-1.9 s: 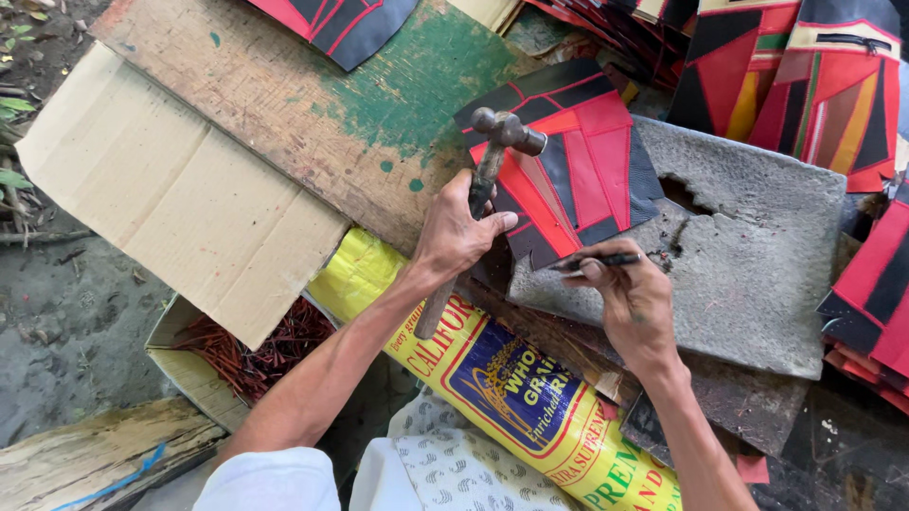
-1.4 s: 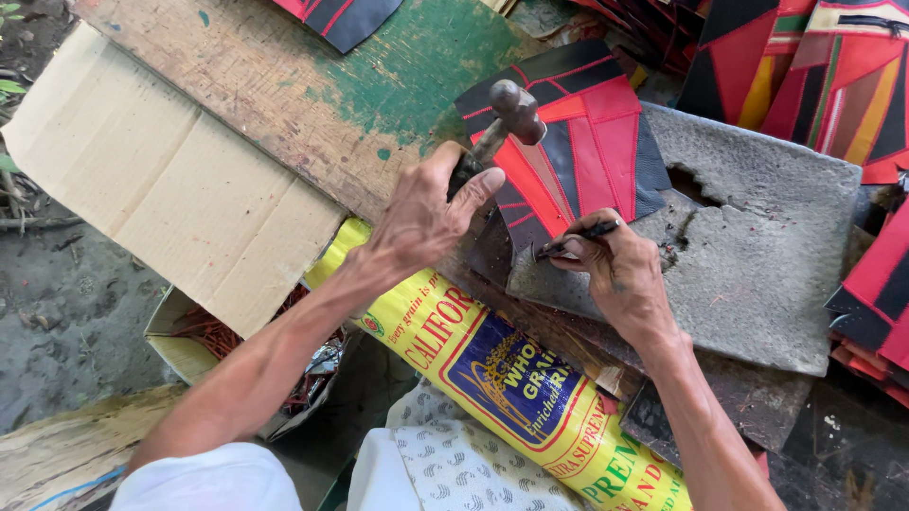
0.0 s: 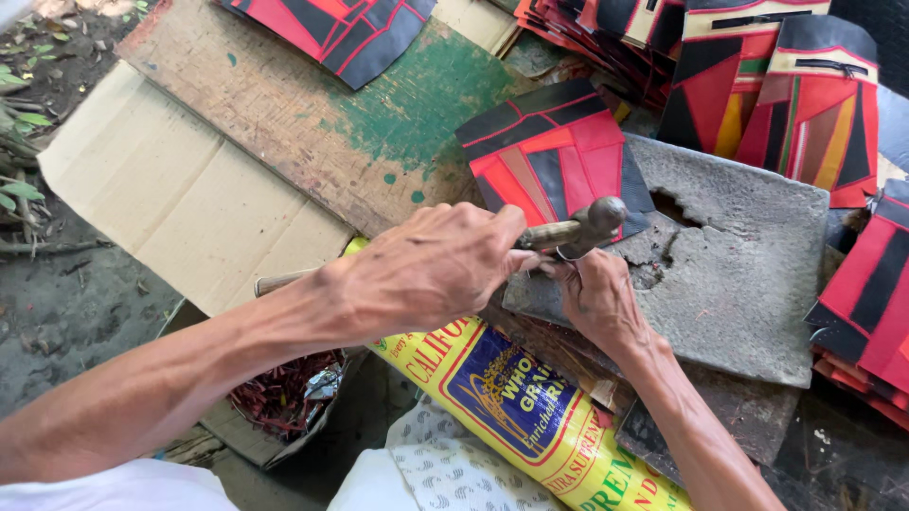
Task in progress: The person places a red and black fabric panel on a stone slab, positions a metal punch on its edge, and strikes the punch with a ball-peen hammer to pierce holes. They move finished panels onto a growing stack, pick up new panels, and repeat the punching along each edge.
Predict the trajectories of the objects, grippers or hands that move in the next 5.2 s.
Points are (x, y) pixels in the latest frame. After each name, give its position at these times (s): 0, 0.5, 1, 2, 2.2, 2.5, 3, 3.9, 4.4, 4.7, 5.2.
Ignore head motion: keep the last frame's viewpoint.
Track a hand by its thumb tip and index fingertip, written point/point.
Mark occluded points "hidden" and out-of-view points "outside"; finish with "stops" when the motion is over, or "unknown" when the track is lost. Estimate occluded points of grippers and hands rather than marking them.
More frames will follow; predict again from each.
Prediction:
ball-peen hammer: (547, 236) (528, 228) (607, 178) (526, 216) (590, 178) (555, 228) (532, 216) (505, 213) (363, 210) (295, 247) (295, 247)
metal punch: (565, 255) (559, 256) (558, 250) (566, 245) (560, 244) (559, 249) (572, 241) (573, 242) (602, 245) (516, 442) (642, 355)
red and black patchwork panel with brown stripe: (557, 163) (557, 163) (557, 163) (557, 163) (557, 163) (557, 163) (557, 163) (557, 163) (557, 163) (567, 168) (536, 183)
left hand: (532, 260)/(500, 244) (510, 258)/(477, 244) (575, 228)/(541, 200) (512, 242)/(476, 230) (568, 222)/(530, 199) (546, 249)/(509, 233) (517, 241)/(481, 229) (487, 243)/(468, 224) (446, 198)/(442, 174) (488, 192)/(488, 176) (465, 150)/(483, 135)
right hand: (556, 262)/(547, 246) (563, 249)/(559, 247) (553, 252)/(548, 248) (565, 243)/(558, 238) (550, 248)/(551, 244) (552, 250)/(558, 253) (565, 239)/(559, 231) (564, 236)/(562, 247) (585, 254)/(581, 232) (557, 401)/(532, 397) (638, 357)/(626, 350)

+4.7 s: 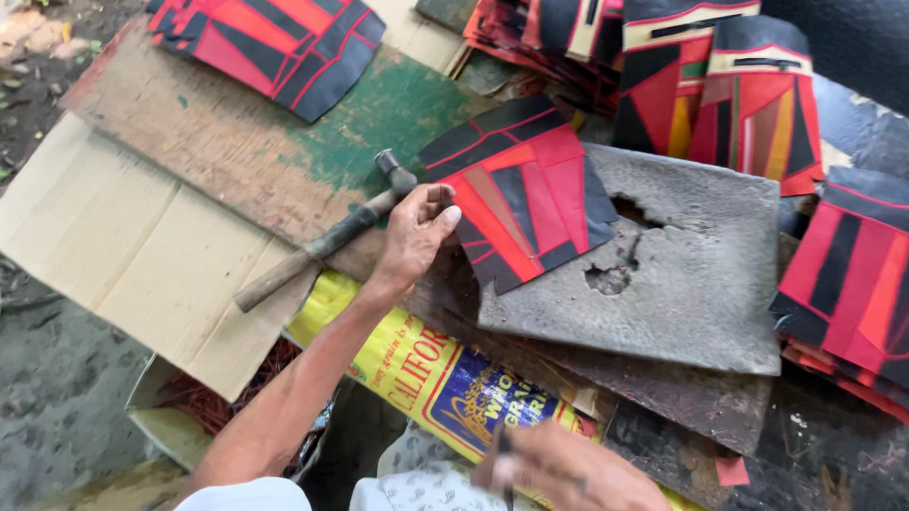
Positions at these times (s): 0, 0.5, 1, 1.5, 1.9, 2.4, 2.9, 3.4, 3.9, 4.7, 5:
ball-peen hammer: (341, 234) (341, 234) (341, 234) (390, 167) (344, 206) (432, 255) (479, 257) (540, 249) (555, 228) (498, 244) (508, 243)
metal punch: (506, 461) (621, 359) (578, 298) (544, 265) (540, 266) (535, 266) (532, 266) hidden hidden (538, 262) (531, 268)
red and black patchwork panel with brown stripe: (520, 192) (491, 213) (502, 185) stops
left hand: (456, 212)/(454, 195) (429, 173)/(445, 157) (461, 145)/(479, 129) (396, 187)/(382, 148) (347, 223)/(329, 212) (437, 281)/(420, 274) (478, 289)/(461, 271) (530, 276)/(503, 261) (514, 280)/(514, 236) (487, 273)/(462, 259) (496, 272)/(472, 258)
right hand: (542, 416)/(518, 413) (617, 362)/(606, 356) (566, 299)/(563, 295) (531, 268)/(529, 269) (528, 268)/(529, 269) (527, 265)/(527, 264) (526, 267)/(523, 256) (510, 275)/(514, 266) (521, 271)/(521, 273) (530, 261)/(526, 256) (527, 262)/(522, 260)

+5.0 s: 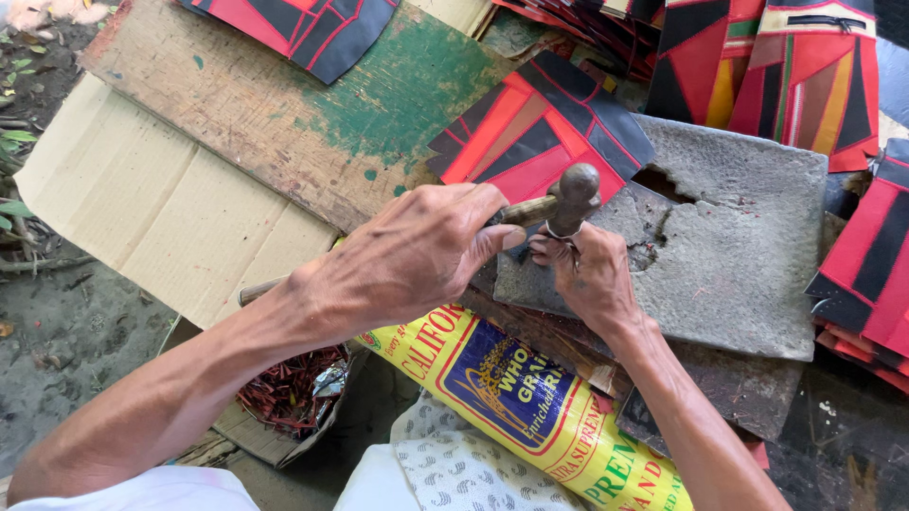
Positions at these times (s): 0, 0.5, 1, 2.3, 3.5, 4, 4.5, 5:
ball-peen hammer: (528, 212) (542, 220) (507, 209) (524, 203) (462, 196) (474, 183) (470, 176) (511, 202)
metal punch: (551, 241) (558, 235) (564, 229) (563, 226) (566, 232) (567, 243) (560, 243) (554, 245)
red and black patchwork panel with brown stripe: (541, 139) (541, 139) (541, 139) (541, 139) (546, 158) (552, 153) (547, 144) (547, 144)
left hand: (515, 241)/(490, 226) (531, 244)/(504, 224) (500, 238)/(472, 222) (513, 231)/(482, 216) (499, 218)/(466, 212) (510, 212)/(478, 197) (485, 202)/(455, 196) (512, 230)/(483, 221)
right hand: (547, 235)/(542, 232) (541, 239)/(536, 231) (558, 228)/(556, 225) (554, 222)/(549, 216) (560, 226)/(557, 232) (559, 241)/(562, 240) (552, 243)/(553, 244) (547, 248)/(547, 244)

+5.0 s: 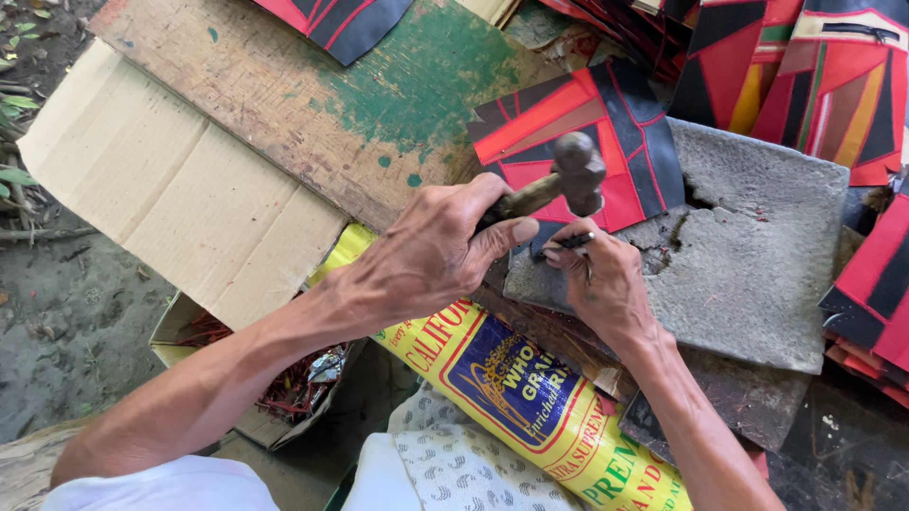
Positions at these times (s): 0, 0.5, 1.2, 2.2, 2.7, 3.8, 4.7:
ball-peen hammer: (528, 197) (562, 222) (613, 179) (557, 201) (560, 208) (540, 213) (371, 186)
metal punch: (567, 244) (563, 243) (561, 239) (562, 234) (568, 231) hidden (540, 366)
red and black patchwork panel with brown stripe: (582, 142) (582, 142) (582, 142) (582, 142) (582, 142) (582, 142) (571, 169)
left hand: (532, 226)/(502, 215) (550, 246)/(517, 230) (579, 224)/(557, 186) (539, 227)/(507, 209) (546, 228)/(511, 214) (530, 232)/(511, 211) (514, 96)/(497, 80)
right hand: (559, 246)/(559, 242) (557, 248)/(553, 236) (556, 243)/(560, 234) (563, 228)/(559, 223) (566, 230)/(564, 223) (566, 226)/(564, 217) (536, 380)/(517, 374)

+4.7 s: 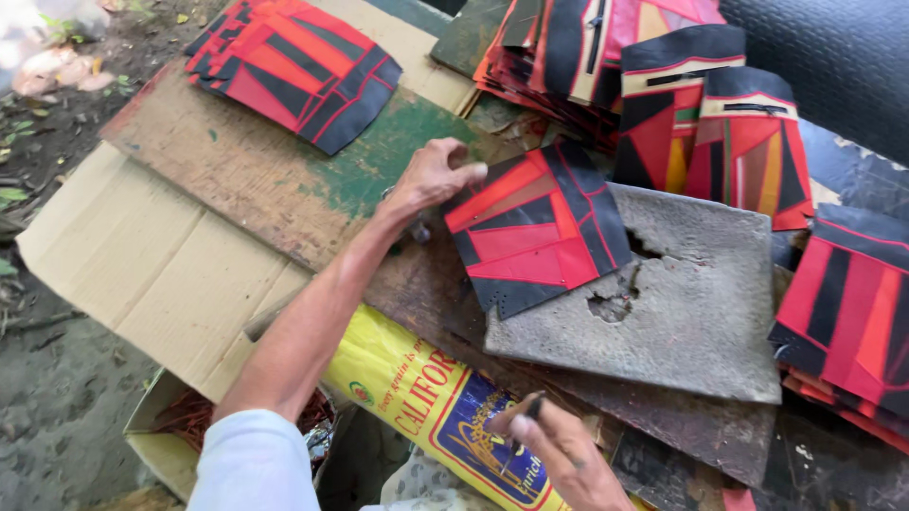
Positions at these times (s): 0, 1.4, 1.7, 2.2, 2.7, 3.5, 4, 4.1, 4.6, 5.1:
metal punch: (525, 419) (814, 453) (668, 356) hidden hidden (604, 305) (595, 301) (593, 301) (605, 299) (671, 333)
red and black patchwork panel with brown stripe: (537, 230) (824, 311) stops
red and black striped panel: (303, 74) (303, 74) (303, 74) (313, 71) (311, 67) (306, 14) (419, 175) (422, 172) (414, 163) (531, 244)
stack of red and black panels: (291, 74) (291, 74) (291, 74) (305, 71) (302, 69) (279, 25) (388, 193) (390, 193) (371, 179) (371, 179)
left hand: (480, 171)/(464, 158) (775, 328)/(757, 278) (513, 191)/(506, 168) (285, 69)/(199, 96) (265, 59)/(231, 73) (268, 56)/(262, 46) (385, 164)/(369, 130) (385, 159)/(368, 128) (383, 120)/(377, 109) (501, 284)/(493, 274)
right hand: (523, 433)/(505, 429) (858, 457)/(822, 440) (660, 307)/(645, 314) (583, 268)/(582, 285) (583, 272)/(580, 291) (598, 294)/(589, 300) (590, 293)/(581, 299) (588, 291)/(580, 298) (606, 293)/(600, 295) (673, 327)/(671, 322)

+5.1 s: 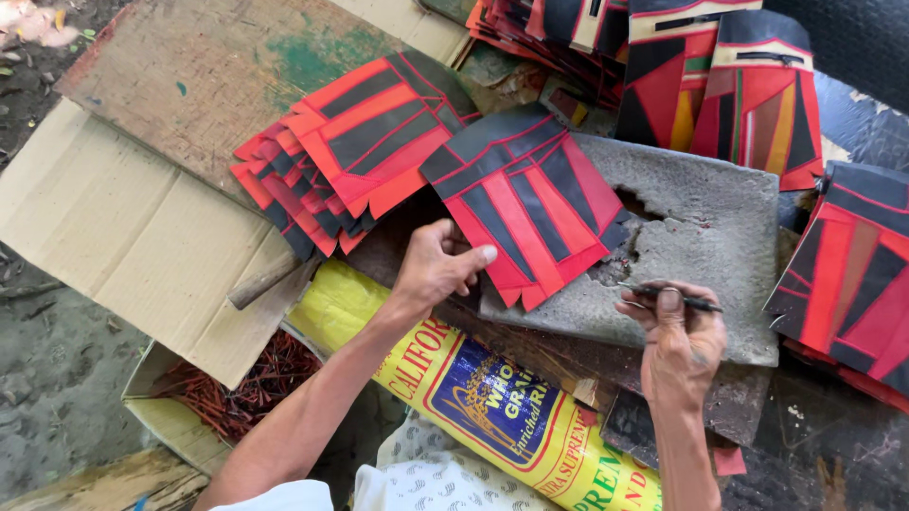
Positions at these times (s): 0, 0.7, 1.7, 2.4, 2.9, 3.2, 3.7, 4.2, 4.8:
ball-peen hammer: (266, 280) (304, 259) (296, 239) (360, 308) (436, 230) (437, 226) stops
metal punch: (670, 297) (583, 280) (563, 263) (558, 263) (547, 261) (545, 266) (533, 250) (534, 253) (539, 266)
left hand: (497, 248)/(488, 238) (314, 264)/(293, 224) (299, 250)/(285, 228) (372, 348)/(350, 346) (480, 273)/(448, 263) (483, 271)/(449, 262) (481, 272)/(450, 260) (480, 270)/(448, 259) (472, 256)/(447, 253)
right hand: (672, 291)/(671, 286) (580, 275)/(573, 274) (560, 256)/(555, 259) (549, 262)/(546, 263) (539, 261)/(534, 266) (541, 268)/(535, 271) (524, 256)/(527, 261) (520, 261)/(527, 259) (526, 270)/(531, 265)

